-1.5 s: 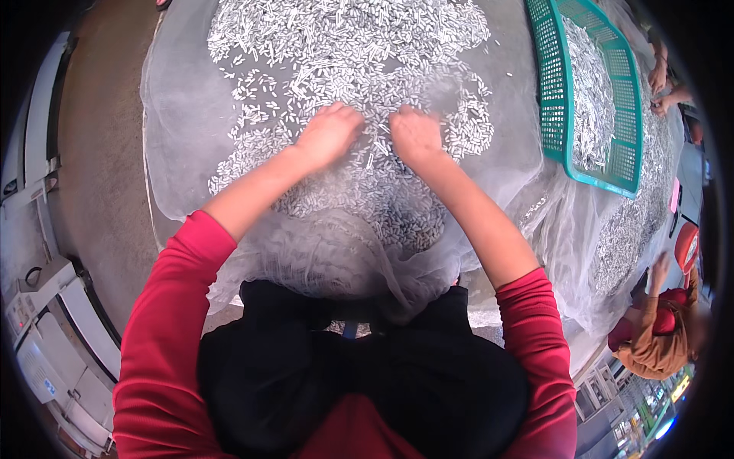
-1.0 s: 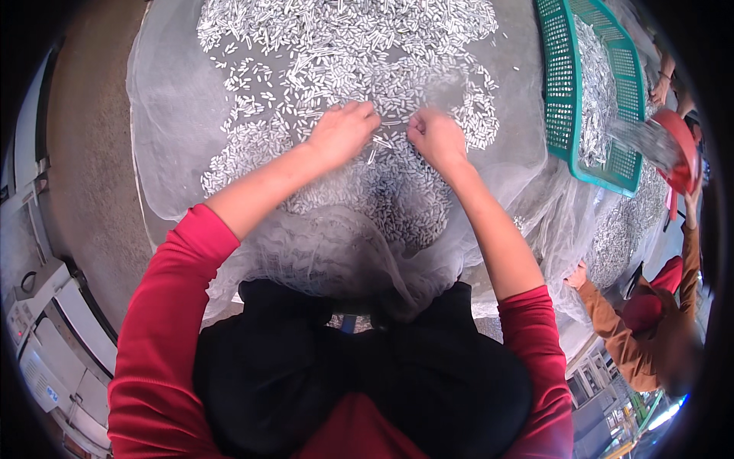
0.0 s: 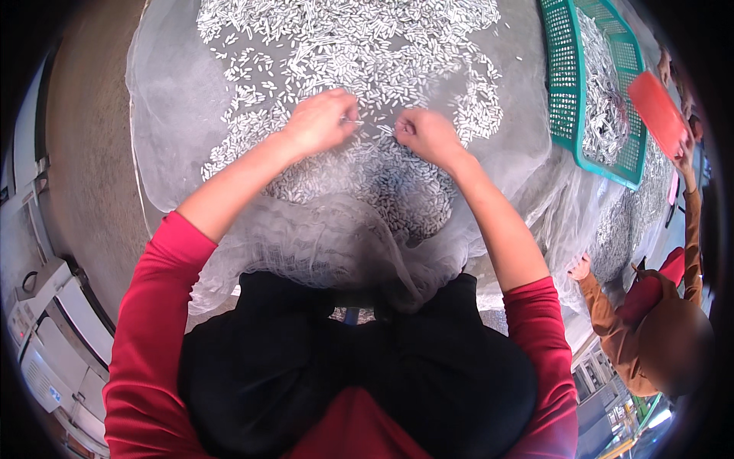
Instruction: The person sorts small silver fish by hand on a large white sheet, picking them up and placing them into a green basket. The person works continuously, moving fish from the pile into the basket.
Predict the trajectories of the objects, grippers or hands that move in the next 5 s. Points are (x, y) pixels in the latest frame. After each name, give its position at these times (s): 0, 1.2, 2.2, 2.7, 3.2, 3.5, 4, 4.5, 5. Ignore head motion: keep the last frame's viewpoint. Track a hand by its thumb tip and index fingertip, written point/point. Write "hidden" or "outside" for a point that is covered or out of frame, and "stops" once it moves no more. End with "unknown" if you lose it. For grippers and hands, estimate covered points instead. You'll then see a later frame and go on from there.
handful of small silver fish: (408, 127) (430, 141) (464, 109) (480, 94) hidden hidden hidden hidden (411, 129)
left hand: (349, 125)/(347, 119) (365, 148)/(366, 138) (363, 86)/(380, 65) (391, 185)/(412, 165) (392, 180)/(413, 154) (344, 81)/(350, 70) (366, 106)/(364, 103) (363, 110)/(355, 106) (350, 105)/(345, 101)
right hand: (400, 132)/(400, 129) (439, 132)/(425, 125) (408, 63)/(406, 59) (464, 60)/(448, 65) (447, 98)/(431, 104) (392, 86)/(392, 78) (393, 77)/(393, 76) (395, 117)/(405, 115) (412, 111)/(401, 106)

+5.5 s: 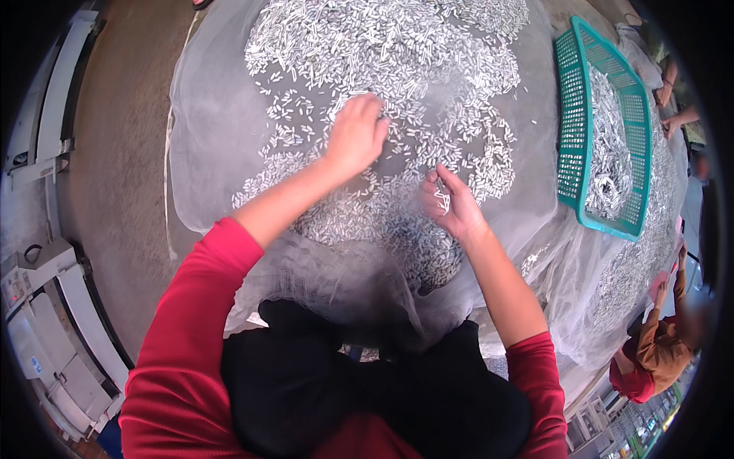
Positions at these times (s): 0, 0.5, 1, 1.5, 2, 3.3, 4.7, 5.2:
handful of small silver fish: (443, 200) (488, 196) hidden hidden hidden hidden hidden (476, 203)
few small silver fish: hidden hidden hidden (341, 101) hidden (341, 119) (422, 182) (344, 185)
left hand: (391, 121)/(384, 101) (434, 236)/(456, 206) (372, 113)/(376, 106) (344, 95)/(349, 93) (335, 124)/(332, 116) (340, 116)/(352, 111) (420, 186)/(424, 175) (355, 199)/(360, 195)
right hand: (440, 164)/(435, 178) (490, 166)/(474, 166) (448, 141)/(449, 146) (401, 145)/(406, 139) (429, 115)/(430, 120) (437, 145)/(436, 143) (461, 170)/(461, 171) (480, 191)/(464, 186)

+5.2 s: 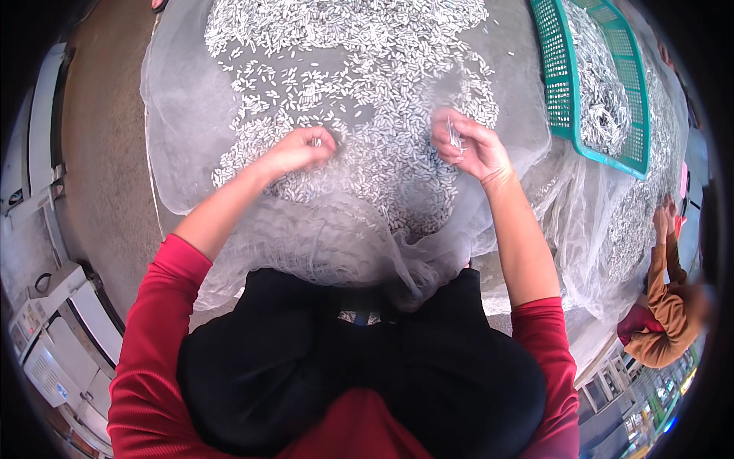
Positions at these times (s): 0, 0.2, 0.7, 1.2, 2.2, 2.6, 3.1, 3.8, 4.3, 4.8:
handful of small silver fish: (454, 137) (440, 138) (404, 163) (485, 131) hidden hidden hidden hidden hidden hidden
few small silver fish: (317, 142) (336, 146) (399, 161) hidden hidden hidden hidden hidden hidden hidden
left hand: (330, 154)/(335, 150) (337, 154)/(336, 149) (380, 175)/(383, 166) (372, 110)/(378, 103) (314, 95)/(313, 88) (318, 93)/(318, 88) (360, 68)/(361, 54) (345, 136)/(367, 135) (298, 122)/(318, 120) (264, 130)/(280, 127)
right hand: (456, 122)/(439, 121) (434, 105)/(417, 121) (413, 121)/(386, 147) (493, 106)/(483, 111) (522, 64)/(524, 37) (456, 95)/(446, 76) (593, 75)/(595, 69) (402, 144)/(385, 133) (377, 121)/(374, 111) (388, 128)/(380, 125)

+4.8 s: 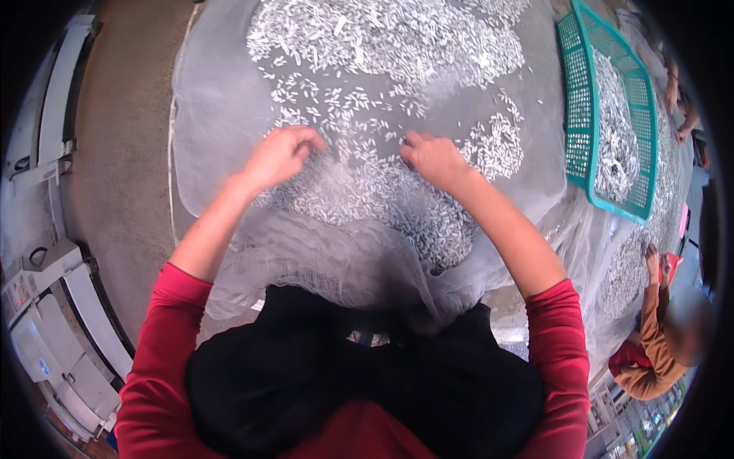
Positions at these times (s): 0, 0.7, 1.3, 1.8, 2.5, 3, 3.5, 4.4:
left hand: (303, 147)/(319, 146) (329, 138)/(343, 138) (331, 138)/(345, 140) (301, 99)/(314, 90) (344, 40)/(331, 31) (346, 92)/(357, 81) (305, 99)/(321, 74) (305, 67)/(309, 59)
right hand: (419, 161)/(411, 156) (418, 162)/(413, 160) (407, 169)/(405, 163) (617, 139)/(623, 120) (404, 105)/(423, 66) (479, 120)/(473, 101) (459, 120)/(453, 114) (367, 72)/(368, 62)

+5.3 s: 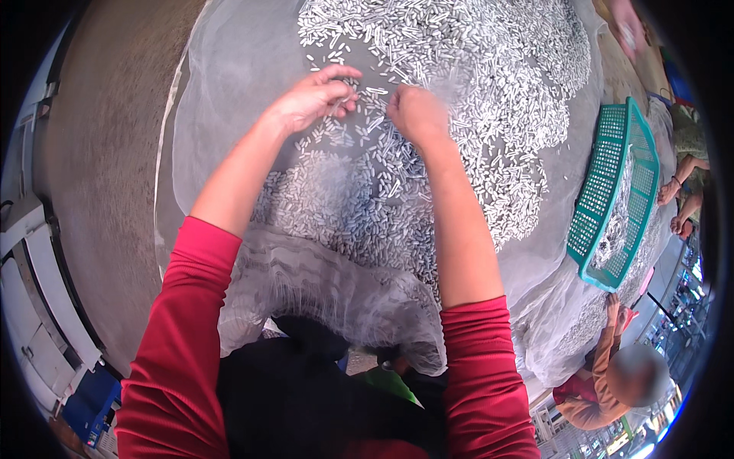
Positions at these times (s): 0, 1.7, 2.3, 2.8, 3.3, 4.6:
handful of small silver fish: (339, 101) hidden hidden (352, 134) (354, 130) (386, 130)
left hand: (350, 88)/(359, 87) (379, 137)/(379, 133) (383, 150)/(378, 143) (372, 122)/(371, 124) (360, 122)/(376, 118) (406, 119)/(407, 121)
right hand: (394, 103)/(400, 105) (427, 117)/(421, 114) (405, 125)/(407, 119) (400, 134)/(409, 125) (400, 134)/(400, 127) (475, 153)/(474, 153)

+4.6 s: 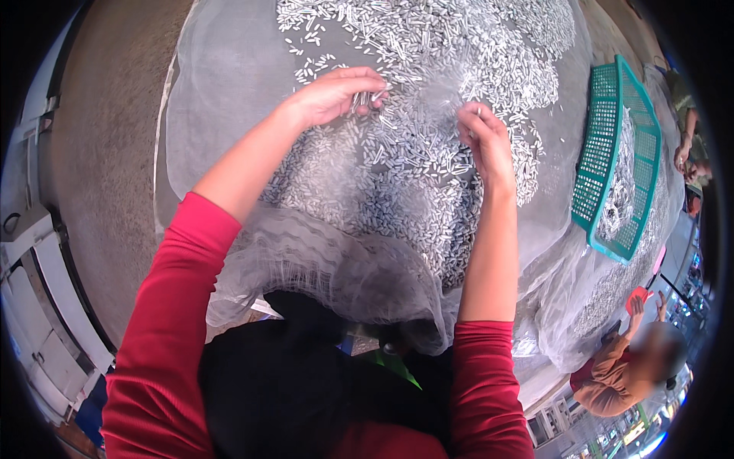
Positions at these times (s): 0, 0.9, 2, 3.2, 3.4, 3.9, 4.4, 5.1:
handful of small silver fish: (365, 99) hidden hidden (359, 106) (361, 107) (367, 111) (373, 114) (357, 116)
handful of small silver fish: (471, 129) hidden hidden (472, 139) (471, 145) (466, 160) (462, 174) (453, 153)
left hand: (384, 85)/(386, 89) (382, 121)/(379, 112) (403, 103)/(400, 93) (384, 84)/(393, 91) (397, 104)/(397, 104) (421, 119)/(415, 112) (399, 104)/(409, 107) (373, 95)/(381, 100)
right hand: (458, 113)/(457, 114) (418, 115)/(421, 115) (464, 128)/(455, 118) (475, 118)/(470, 110) (432, 125)/(439, 124) (439, 144)/(446, 147) (463, 153)/(451, 150) (447, 131)/(441, 130)

